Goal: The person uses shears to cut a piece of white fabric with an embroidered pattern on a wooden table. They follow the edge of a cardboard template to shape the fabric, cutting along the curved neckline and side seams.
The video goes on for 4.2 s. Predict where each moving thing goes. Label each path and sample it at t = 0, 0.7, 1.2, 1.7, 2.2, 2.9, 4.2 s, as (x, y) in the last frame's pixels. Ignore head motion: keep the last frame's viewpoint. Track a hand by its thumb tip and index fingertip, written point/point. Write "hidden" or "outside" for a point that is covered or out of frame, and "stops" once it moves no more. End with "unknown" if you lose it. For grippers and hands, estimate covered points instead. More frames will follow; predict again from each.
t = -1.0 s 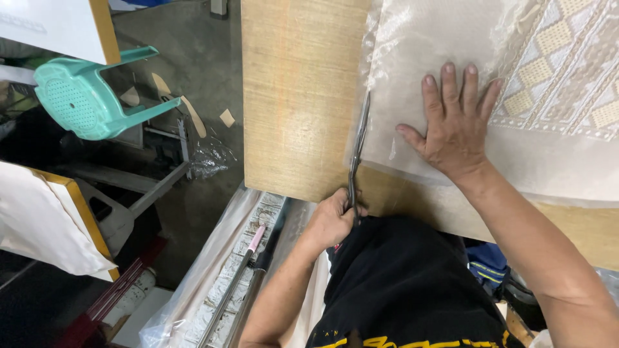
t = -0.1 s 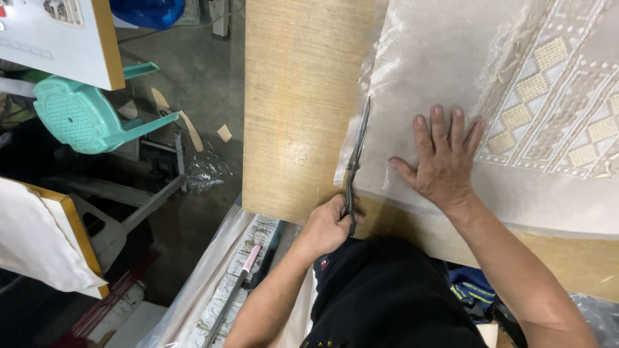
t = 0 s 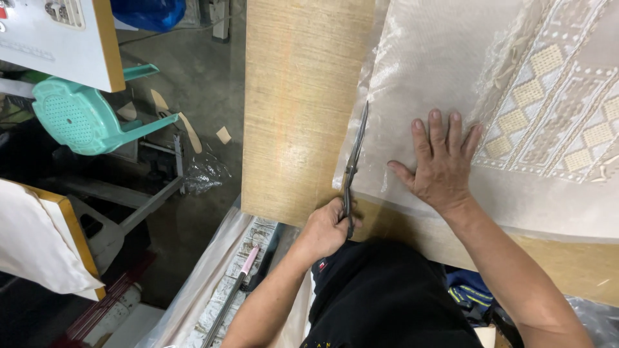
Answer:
metal shears with black handles: (351, 170) (358, 144) (361, 128) (365, 111) (368, 95) (378, 57) (391, 1)
left hand: (354, 216)/(356, 213) (362, 195)/(361, 195) (362, 182)/(368, 180) (364, 167)/(373, 162) (367, 152)/(376, 148) (373, 122)/(382, 123) (385, 72)/(394, 75)

